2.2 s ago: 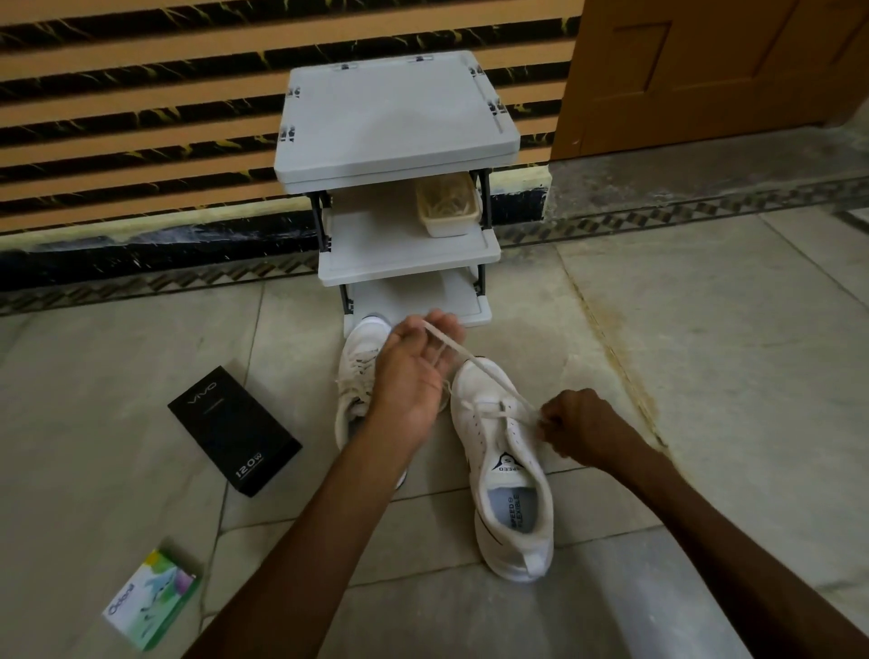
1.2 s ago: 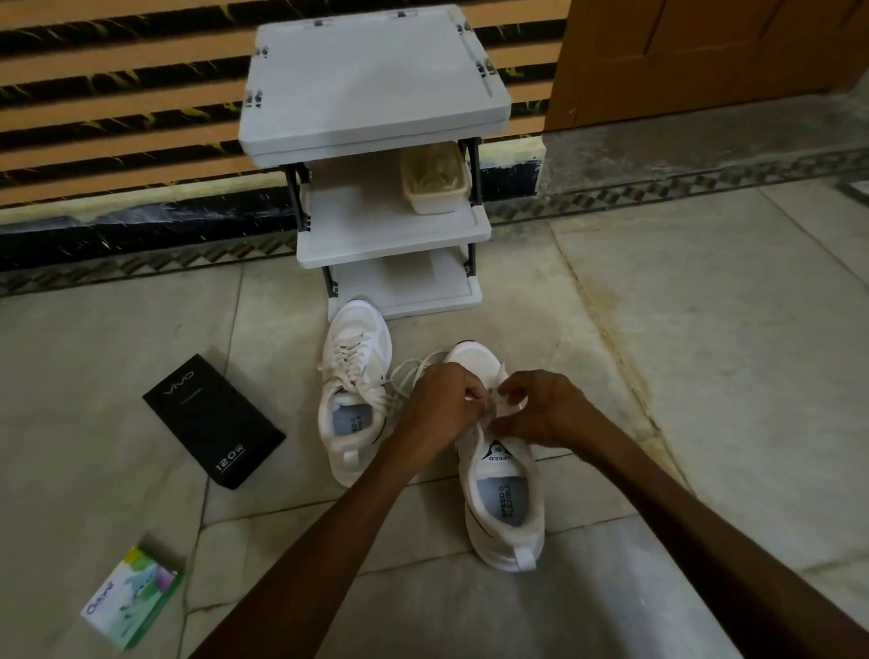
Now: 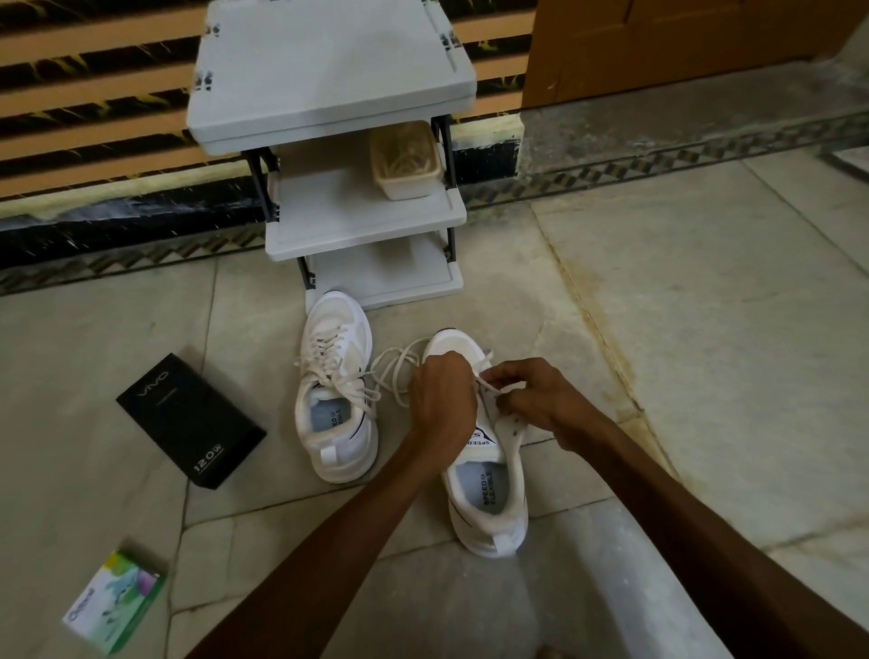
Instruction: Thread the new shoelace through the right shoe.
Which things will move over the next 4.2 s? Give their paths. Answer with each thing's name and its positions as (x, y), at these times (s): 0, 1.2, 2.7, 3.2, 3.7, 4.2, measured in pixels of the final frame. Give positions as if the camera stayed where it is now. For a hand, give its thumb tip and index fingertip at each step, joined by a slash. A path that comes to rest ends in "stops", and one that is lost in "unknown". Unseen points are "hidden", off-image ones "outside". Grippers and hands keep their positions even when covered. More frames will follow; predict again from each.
white shoelace: (401, 367) (401, 368) (447, 368) (443, 327) (453, 362) (474, 273)
left hand: (466, 374)/(467, 375) (483, 381)/(493, 333) (434, 351)/(465, 322) (439, 291)/(453, 292) (467, 377)/(431, 330) (466, 390)/(447, 357)
right hand: (501, 402)/(480, 379) (510, 410)/(482, 387) (451, 404)/(479, 379) (450, 402)/(484, 385) (472, 378)/(491, 403) (492, 157)/(511, 198)

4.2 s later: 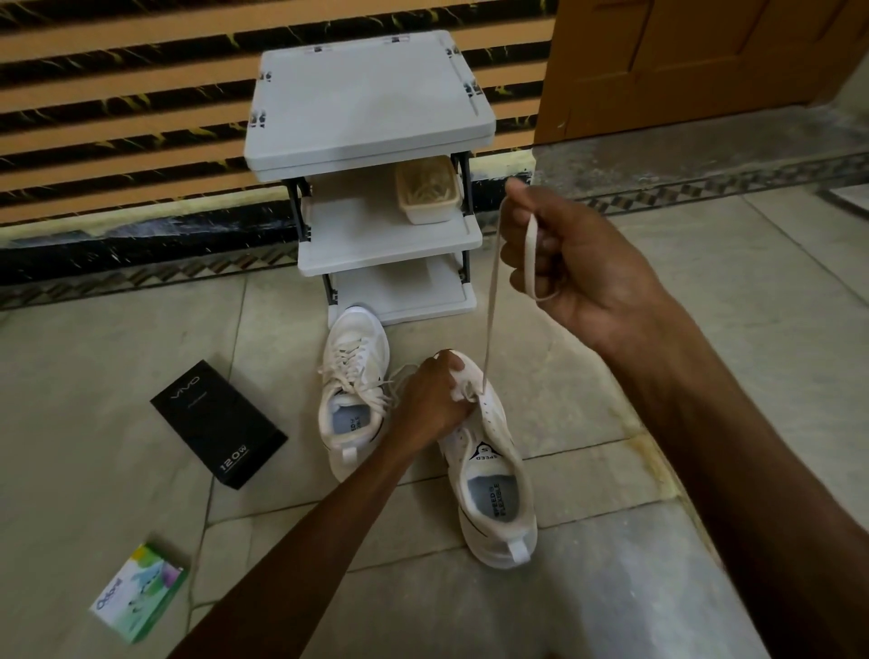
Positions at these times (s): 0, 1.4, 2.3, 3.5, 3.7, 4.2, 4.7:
white shoelace: (494, 285) (506, 312) (494, 365) (516, 428) (470, 361) (494, 361) (441, 237)
left hand: (478, 401)/(462, 369) (476, 403)/(465, 390) (471, 384)/(477, 382) (490, 396)/(500, 398) (479, 370)/(484, 381) (454, 324)/(467, 328) (427, 127)/(460, 135)
right hand: (512, 188)/(528, 222) (510, 274)/(518, 303) (532, 295)/(495, 342) (484, 317)/(489, 374) (473, 347)/(470, 390) (485, 335)/(481, 344) (480, 137)/(459, 156)

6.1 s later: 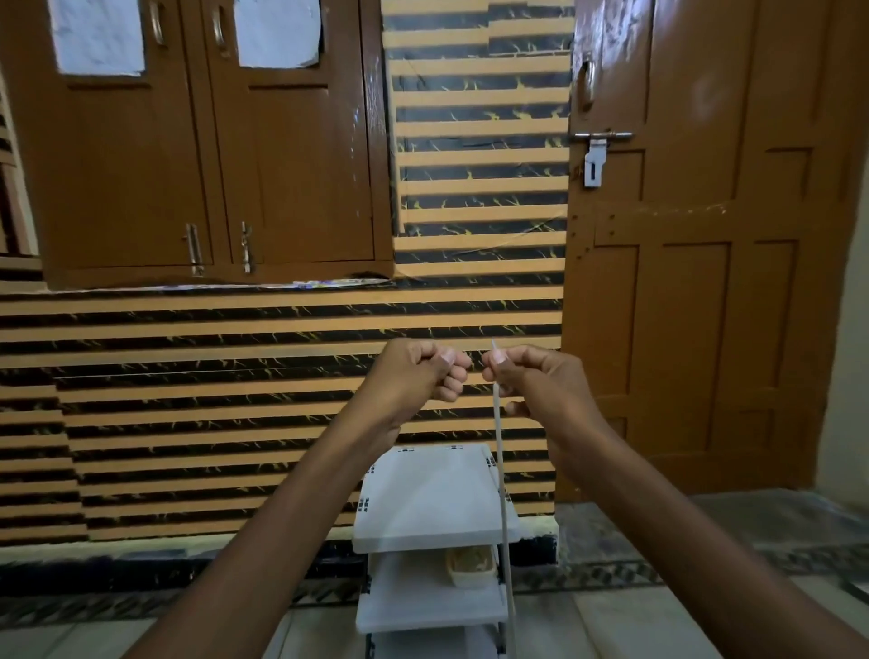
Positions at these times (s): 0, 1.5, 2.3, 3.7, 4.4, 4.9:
white shoelace: (498, 435) outside outside (492, 400) outside outside
left hand: (447, 351)/(466, 362) outside outside (469, 324)/(476, 320) outside outside
right hand: (495, 353)/(484, 357) outside outside (489, 317)/(481, 317) outside outside

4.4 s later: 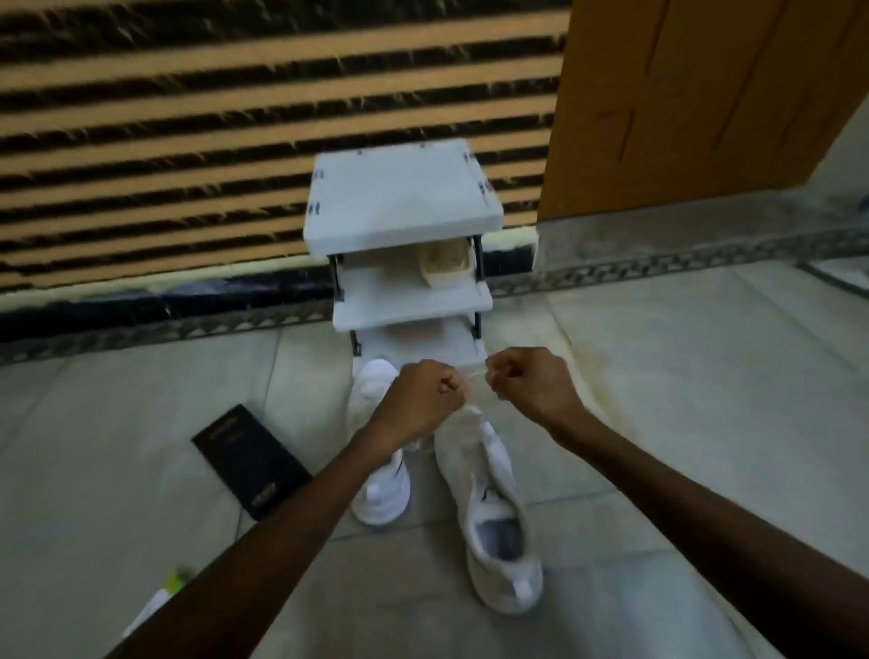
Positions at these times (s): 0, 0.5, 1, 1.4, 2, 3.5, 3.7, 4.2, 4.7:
white shoelace: (475, 376) (521, 416) (515, 427) (515, 429) (493, 422) (509, 354) (521, 366) (521, 432) (488, 412)
left hand: (461, 396)/(465, 404) (475, 457)/(476, 467) (480, 455)/(484, 460) (483, 456)/(487, 462) (482, 468)/(488, 464) (484, 456)/(476, 443) (488, 457)/(476, 446) (479, 431)/(478, 415) (476, 414)/(483, 416)
right hand: (490, 378)/(488, 374) (491, 463)/(497, 459) (505, 458)/(495, 452) (499, 461)/(487, 451) (509, 437)/(499, 437) (538, 267)/(542, 264) (539, 292)/(540, 293) (557, 447)/(567, 439) (489, 419)/(486, 415)

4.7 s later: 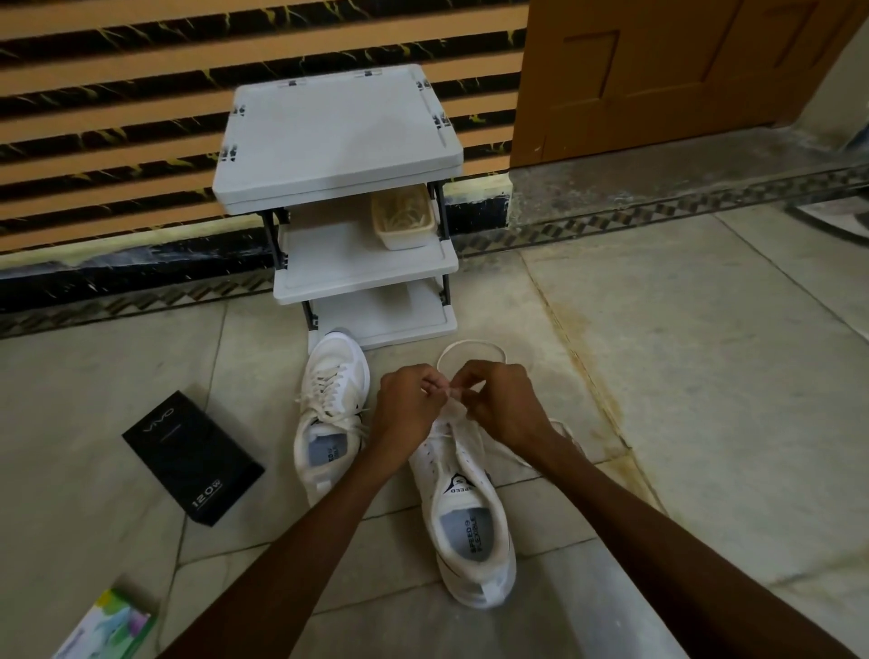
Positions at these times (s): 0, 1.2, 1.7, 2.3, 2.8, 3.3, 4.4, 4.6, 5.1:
white shoelace: (455, 387) (485, 385) (482, 388) (484, 391) (471, 404) (461, 412) (403, 367) (413, 372) (389, 415)
left hand: (442, 390)/(450, 392) (425, 452)/(424, 449) (428, 451)/(426, 445) (413, 444)/(420, 443) (392, 419)/(385, 413) (397, 404)/(401, 401) (384, 354)/(384, 366) (402, 345)/(411, 374) (368, 428)/(376, 412)
right hand: (456, 395)/(453, 390) (439, 443)/(431, 434) (444, 437)/(442, 423) (433, 440)/(435, 428) (431, 463)/(442, 472) (435, 463)/(440, 471) (432, 461)/(434, 464) stops

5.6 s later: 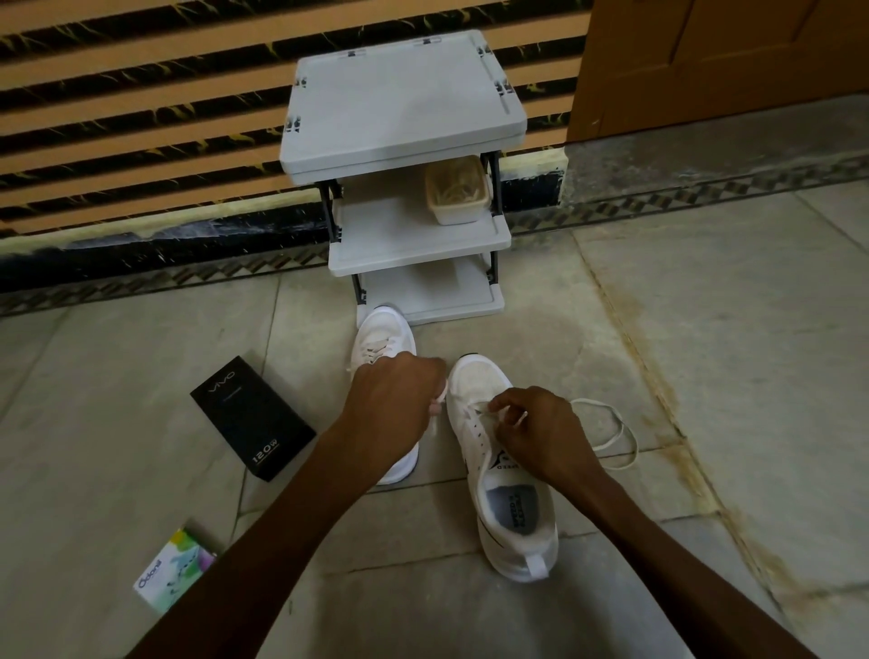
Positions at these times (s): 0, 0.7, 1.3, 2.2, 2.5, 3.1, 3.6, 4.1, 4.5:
white shoelace: (444, 394) (486, 408) (488, 407) (519, 417) (522, 419) (510, 416) (515, 405) (521, 416) (537, 344)
left hand: (436, 390)/(437, 386) (465, 413)/(466, 403) (468, 388)/(461, 395) (497, 409)/(501, 413) (499, 405)/(510, 412) (504, 413)/(499, 361) (493, 429)/(510, 404) (506, 426)/(513, 406) (503, 429)/(515, 408)
right hand: (500, 423)/(491, 405) (495, 429)/(502, 409) (515, 426)/(520, 426) (520, 432)/(520, 427) (516, 423)/(512, 415) (516, 418)/(509, 423) (543, 371)/(537, 371) (514, 421)/(532, 435) (567, 289)/(568, 301)

